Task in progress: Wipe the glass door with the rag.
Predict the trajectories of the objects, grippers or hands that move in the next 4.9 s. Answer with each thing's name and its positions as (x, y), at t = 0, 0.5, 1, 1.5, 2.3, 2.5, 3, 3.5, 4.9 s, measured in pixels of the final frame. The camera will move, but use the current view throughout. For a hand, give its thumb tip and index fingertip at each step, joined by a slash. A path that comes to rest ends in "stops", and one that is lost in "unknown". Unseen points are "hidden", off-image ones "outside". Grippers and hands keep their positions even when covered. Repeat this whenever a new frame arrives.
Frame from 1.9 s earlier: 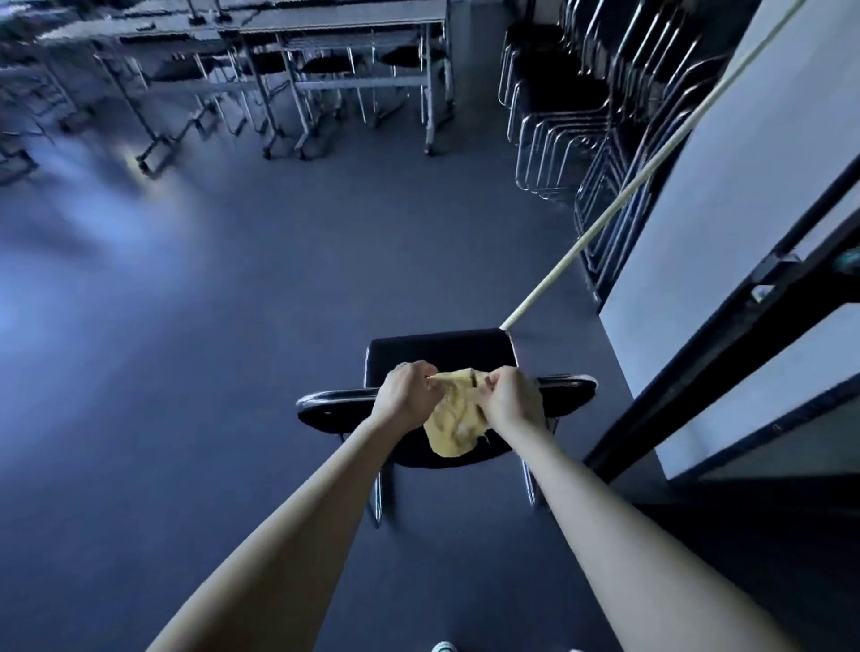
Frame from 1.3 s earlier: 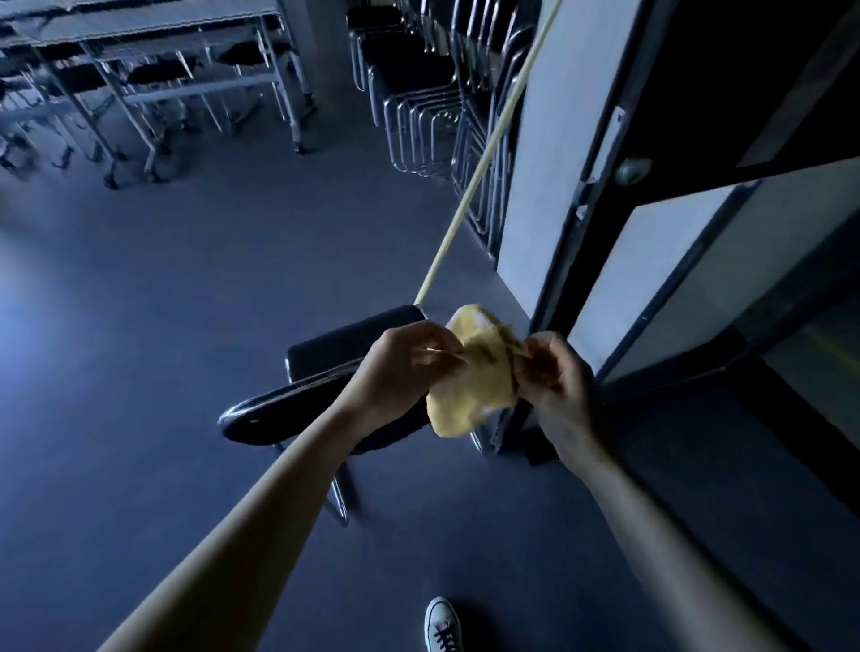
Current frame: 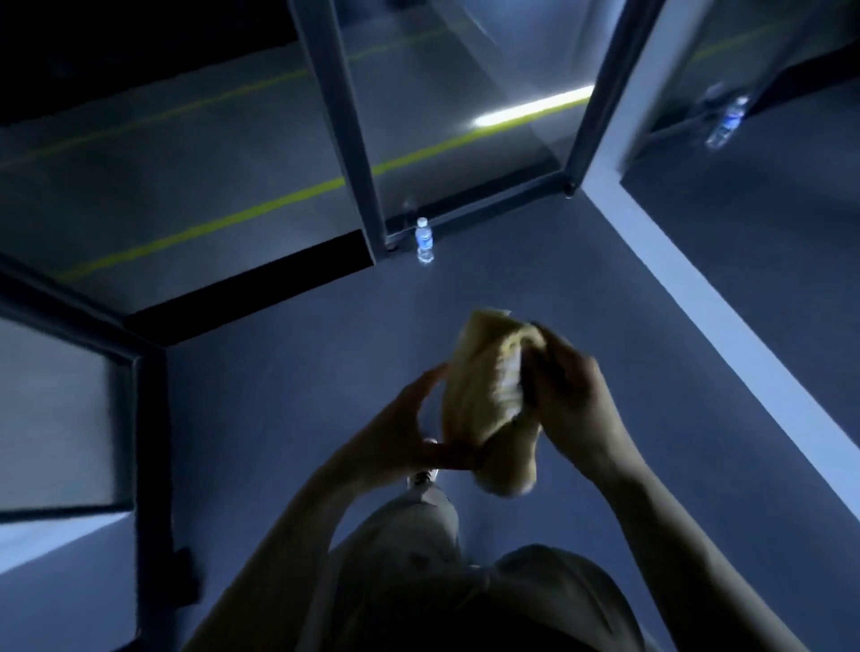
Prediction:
yellow cloth rag: (490, 397) (509, 215) (575, 113) (625, 36) (649, 31) (686, 18) outside outside hidden
left hand: (485, 458)/(472, 366) (490, 155)/(498, 167) unknown
right hand: (510, 353)/(489, 346) (567, 221)/(555, 210) unknown

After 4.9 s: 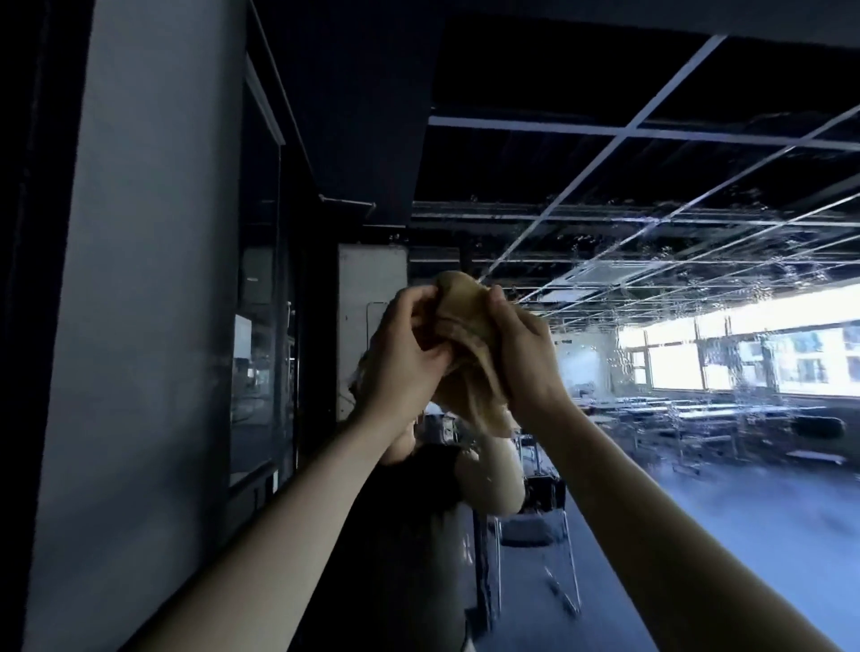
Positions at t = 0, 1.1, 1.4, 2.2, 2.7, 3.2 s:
yellow cloth rag: (469, 347) (593, 509) (640, 602) (753, 477) (727, 501) (673, 414)
left hand: (455, 340)/(446, 293) (520, 455)/(543, 420) (575, 505)/(584, 500) (667, 498)/(678, 484) (674, 504)/(688, 497) (654, 446)/(636, 432)
right hand: (490, 289)/(458, 315) (613, 452)/(595, 478) (655, 523)/(658, 528) (767, 494)/(770, 455) (723, 521)/(710, 473) (682, 434)/(657, 389)

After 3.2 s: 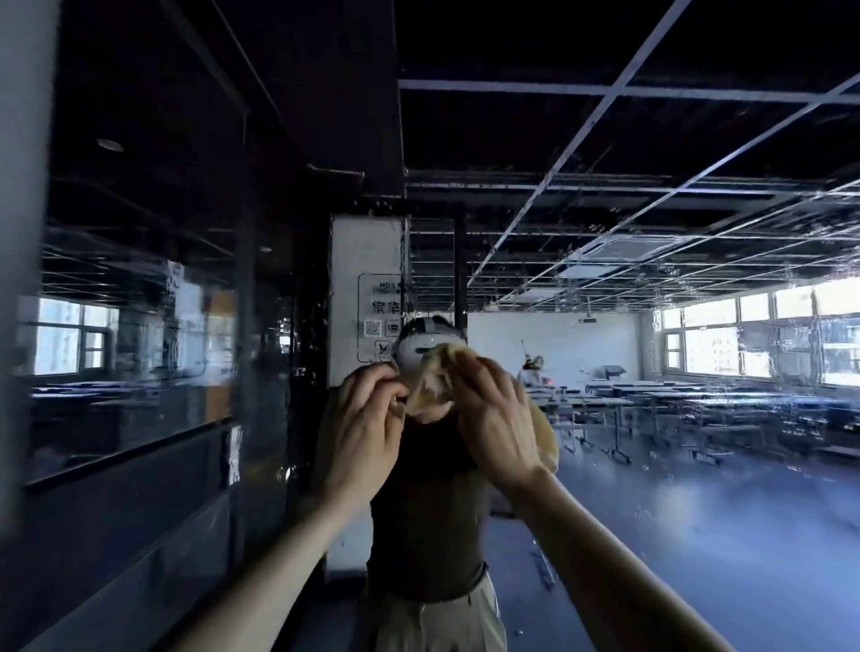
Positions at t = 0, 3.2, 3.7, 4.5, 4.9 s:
yellow cloth rag: (457, 383) (87, 270) (199, 307) (406, 303) (371, 408)
left hand: (393, 409)/(404, 397) outside/(0, 383) (67, 367)/(78, 346) (238, 400)/(253, 348) (278, 419)/(293, 363)
right hand: (458, 402)/(448, 359) (65, 288)/(36, 259) (200, 337)/(188, 276) (398, 342)/(407, 286) (360, 421)/(344, 379)

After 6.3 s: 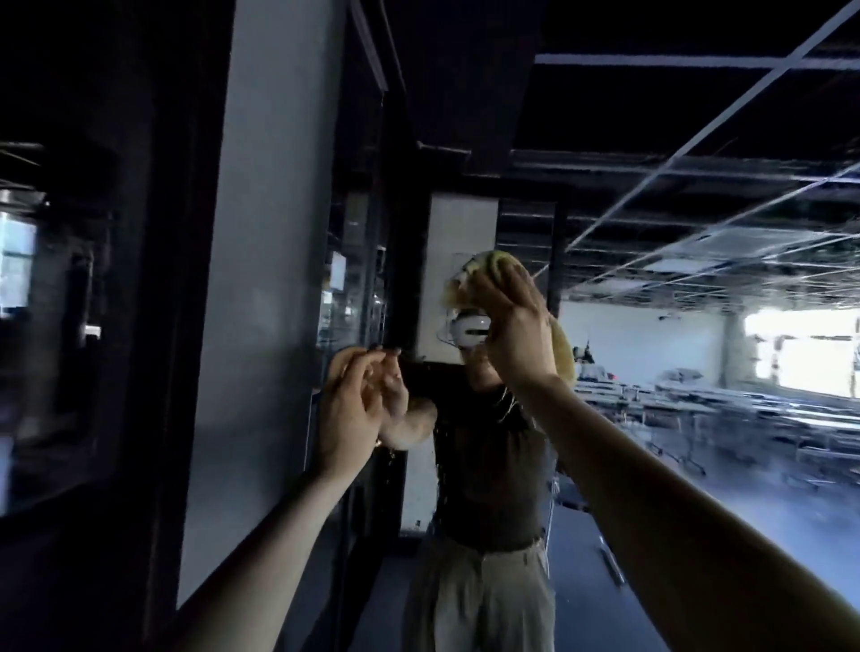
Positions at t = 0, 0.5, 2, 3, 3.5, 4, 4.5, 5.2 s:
yellow cloth rag: (503, 298) (423, 319) (516, 468) (618, 483) (774, 496) (764, 363) (747, 371) (809, 476)
left hand: (369, 384)/(381, 356) (314, 407)/(315, 370) (337, 478)/(348, 436) (557, 465)/(558, 431) (700, 442)/(702, 421) (718, 340)/(714, 336) (692, 374)/(691, 360) (711, 476)/(726, 464)
right hand: (491, 316)/(475, 273) (421, 332)/(394, 298) (512, 490)/(491, 447) (612, 495)/(586, 456) (797, 434)/(795, 468) (809, 356)/(808, 335) (701, 370)/(728, 318) (773, 495)/(786, 438)

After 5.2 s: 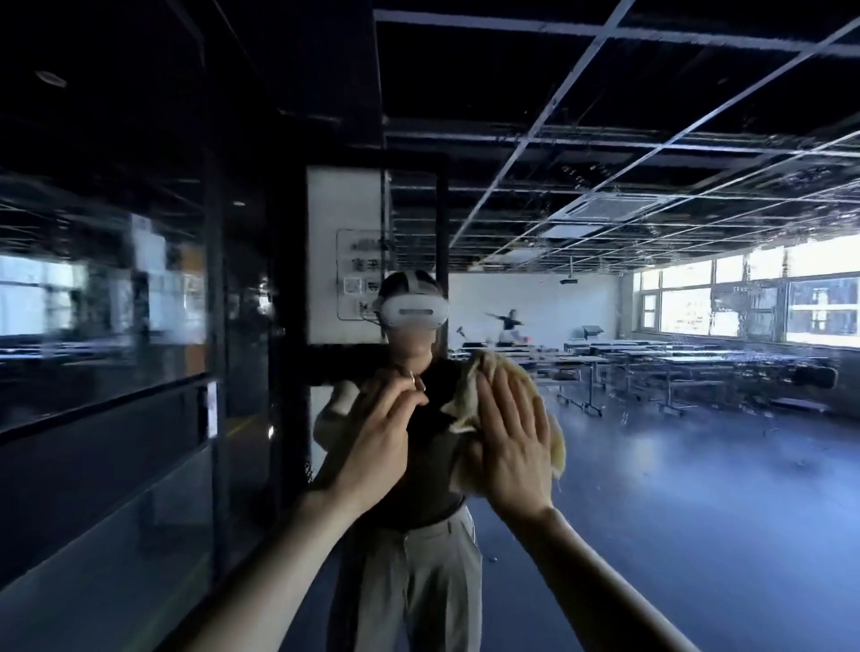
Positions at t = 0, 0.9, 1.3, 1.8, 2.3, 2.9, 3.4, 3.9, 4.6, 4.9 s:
yellow cloth rag: (500, 403) (296, 359) (206, 431) (115, 493) (49, 434) (218, 522) (43, 563) (262, 544) (331, 526) (405, 386)
left hand: (398, 417)/(423, 404) (103, 466)/(141, 429) (21, 501)/(60, 454) outside outside outside outside (50, 592)/(66, 515) (170, 553)/(209, 473) (261, 499)/(297, 434)
right hand: (472, 426)/(485, 371) (266, 367)/(266, 311) (170, 467)/(145, 419) (90, 526)/(58, 483) outside/(2, 425) (200, 552)/(182, 495) (1, 615)/outside (245, 603)/(196, 547) (305, 570)/(283, 521) (370, 412)/(382, 357)

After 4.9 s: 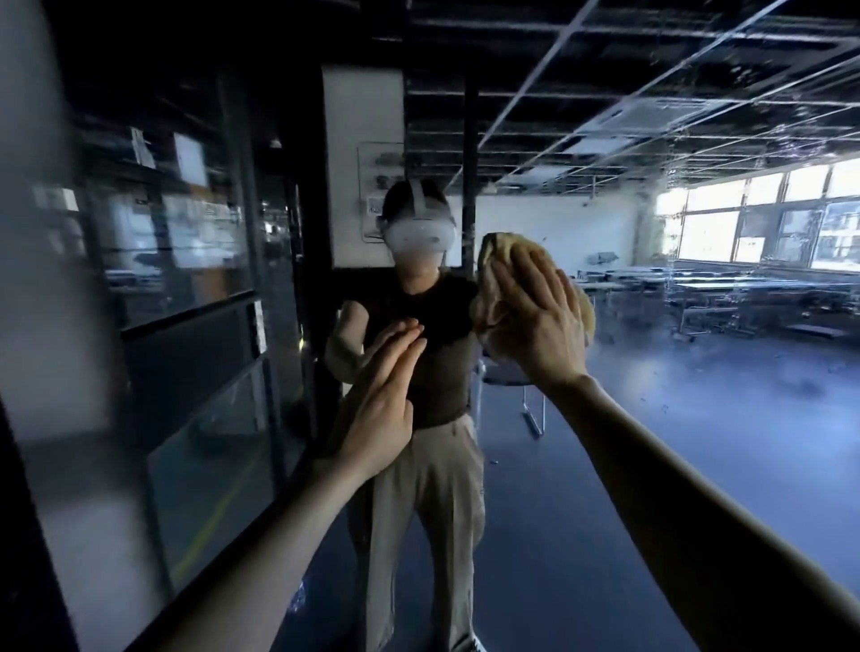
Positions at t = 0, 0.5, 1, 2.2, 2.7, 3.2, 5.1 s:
yellow cloth rag: (527, 285) (550, 430) (624, 356) outside outside outside (767, 52)
left hand: (394, 390)/(421, 332) (443, 420)/(477, 361) (535, 363)/(555, 315) (565, 62)/outside (568, 32)/outside outside (637, 147)/(635, 117)
right hand: (492, 311)/(500, 257) (521, 454)/(515, 405) (585, 384)/(611, 325) (579, 3)/outside outside outside (724, 65)/outside

